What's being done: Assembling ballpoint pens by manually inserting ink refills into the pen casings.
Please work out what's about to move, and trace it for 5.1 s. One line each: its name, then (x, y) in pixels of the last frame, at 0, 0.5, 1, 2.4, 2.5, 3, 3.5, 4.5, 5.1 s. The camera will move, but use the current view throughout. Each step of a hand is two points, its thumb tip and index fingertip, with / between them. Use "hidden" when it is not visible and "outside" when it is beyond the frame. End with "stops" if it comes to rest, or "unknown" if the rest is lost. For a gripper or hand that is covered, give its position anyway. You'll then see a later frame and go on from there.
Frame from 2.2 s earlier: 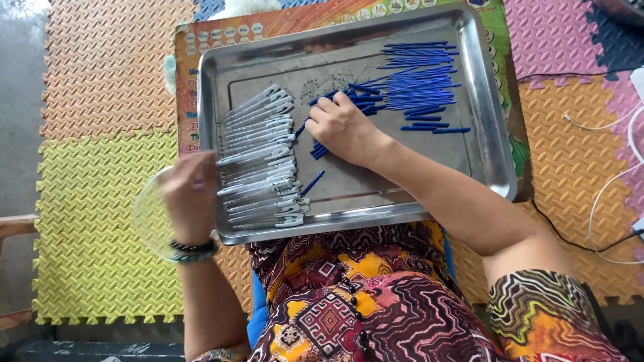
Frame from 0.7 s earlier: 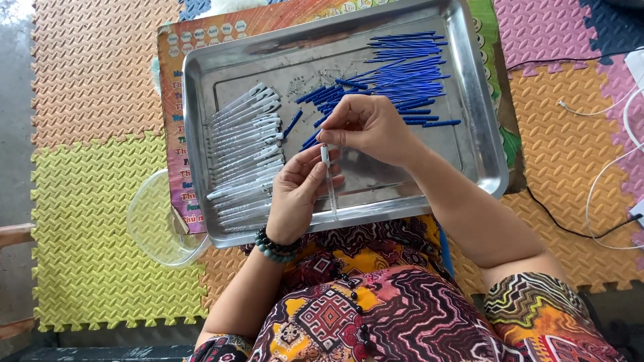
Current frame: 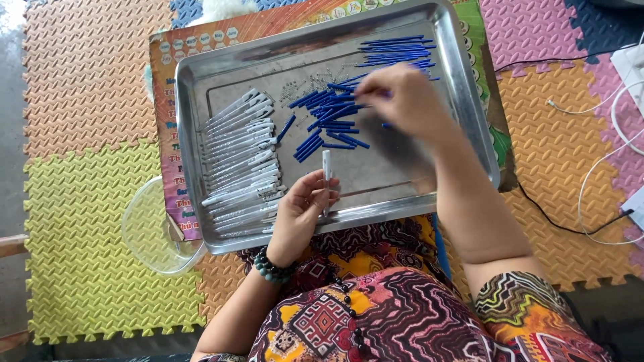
clear pen casing with white clip: (327, 183) (321, 175) (320, 172) (317, 175) (318, 175) (322, 175) stops
thin blue ink refill: hidden (398, 101) (347, 108) hidden hidden hidden hidden hidden hidden
short blue plastic tube: hidden hidden hidden (334, 121) (334, 118) (338, 127) (333, 123) (325, 140) (328, 144)
left hand: (326, 194)/(329, 174) (319, 186)/(321, 163) (315, 183)/(320, 164) (314, 184)/(317, 164) (315, 184)/(318, 165) (316, 185)/(321, 165) stops
right hand: (359, 101)/(354, 95) (391, 102)/(396, 95) (353, 108)/(347, 106) (346, 121)/(341, 119) (346, 114)/(340, 111) (346, 122)/(339, 119) (328, 123)/(331, 104) (324, 137)/(319, 135) (325, 140)/(323, 139)

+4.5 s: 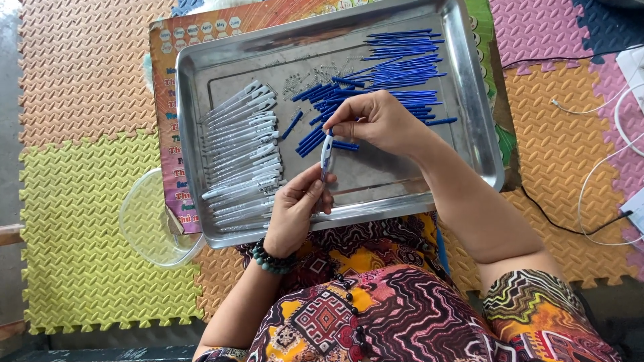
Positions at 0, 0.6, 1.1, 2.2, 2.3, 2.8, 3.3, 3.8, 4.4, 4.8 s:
clear pen casing with white clip: hidden hidden hidden hidden hidden hidden hidden (245, 184) (258, 187) (329, 185)
small metal spring: hidden hidden hidden hidden hidden hidden (376, 80) (331, 122) (328, 141) (340, 131)
left hand: (320, 181)/(324, 162) (320, 183)/(325, 164) (322, 185)/(326, 164) (148, 197)/(137, 193) (132, 191)/(120, 182) (305, 191)/(300, 179) (250, 188)/(252, 175) (258, 188)/(255, 176) (279, 187)/(275, 180) (330, 177)/(335, 162)
right hand: (329, 130)/(324, 129) (330, 134)/(328, 132) (332, 133)/(331, 131) (322, 171)/(319, 167) (323, 131)/(332, 132) (310, 104)/(314, 112) (380, 85)/(377, 77) (340, 125)/(337, 122) (331, 135)/(329, 128) (341, 129)/(344, 122)

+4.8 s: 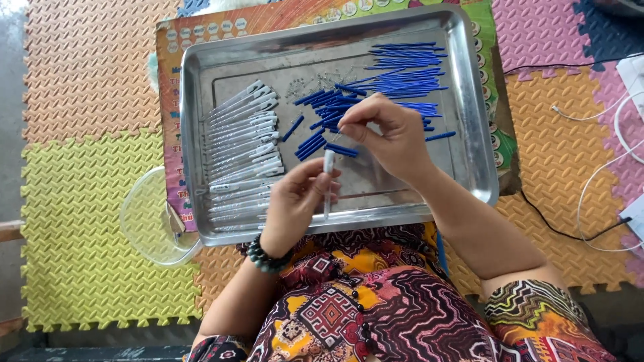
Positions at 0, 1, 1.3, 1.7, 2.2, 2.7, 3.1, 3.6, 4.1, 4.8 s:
clear pen casing with white clip: (328, 184) (324, 183) (323, 179) (325, 179) (326, 179) (320, 178) (318, 175) (324, 179) stops
thin blue ink refill: hidden (403, 99) (402, 99) (353, 114) (355, 116) hidden hidden hidden hidden hidden
short blue plastic tube: hidden hidden hidden hidden (342, 149) (342, 149) (334, 145) (331, 120) (335, 125) (333, 135)
left hand: (329, 177)/(334, 162) (324, 186)/(321, 155) (321, 181)/(322, 154) (324, 182)/(324, 156) (325, 184)/(327, 158) (319, 177)/(317, 150) (316, 175)/(314, 152) (323, 180)/(321, 157) (325, 181)/(325, 159) (326, 182)/(326, 160)
right hand: (341, 128)/(344, 122) (402, 104)/(405, 92) (405, 97)/(407, 94) (362, 99)/(356, 105) (354, 109)/(355, 107) (332, 137)/(318, 124) (331, 145)/(339, 147) (330, 126)/(329, 115) (335, 124)/(338, 103) (334, 130)/(332, 116)

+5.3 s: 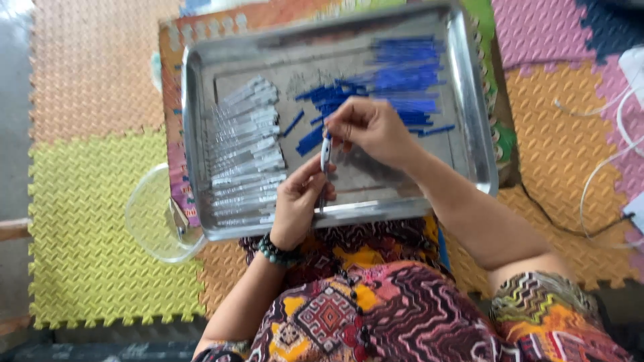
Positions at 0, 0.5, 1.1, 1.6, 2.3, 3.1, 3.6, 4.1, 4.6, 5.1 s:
clear pen casing with white clip: hidden hidden hidden hidden hidden hidden (246, 163) (243, 156) (319, 171) (325, 179)
left hand: (322, 175)/(324, 153) (327, 171)/(334, 156) (323, 177)/(326, 156) (324, 178)/(326, 158) (212, 179)/(199, 161) (242, 172)/(240, 161) (255, 177)/(257, 165) (252, 165)/(251, 154) (317, 176)/(317, 157) (322, 177)/(322, 159)
right hand: (326, 125)/(329, 127) (330, 135)/(331, 133) (328, 138)/(335, 138) (330, 140)/(330, 138) (348, 104)/(351, 101) (299, 110)/(303, 111) (312, 120)/(314, 115) (296, 113)/(301, 112) (312, 123)/(305, 115) (320, 143)/(313, 137)

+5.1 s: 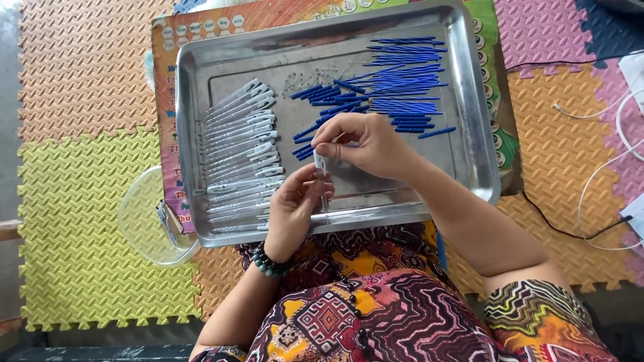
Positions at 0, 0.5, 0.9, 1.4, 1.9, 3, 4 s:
thin blue ink refill: hidden (398, 108) (369, 95) (345, 115) (342, 113) hidden hidden
short blue plastic tube: hidden hidden hidden hidden hidden (334, 116) (331, 130)
right hand: (319, 150)/(312, 143) (394, 109)/(399, 102) (370, 97)/(366, 90) (342, 113)/(339, 113) (335, 131)/(332, 133) (334, 116)/(335, 90) (329, 130)/(337, 116)

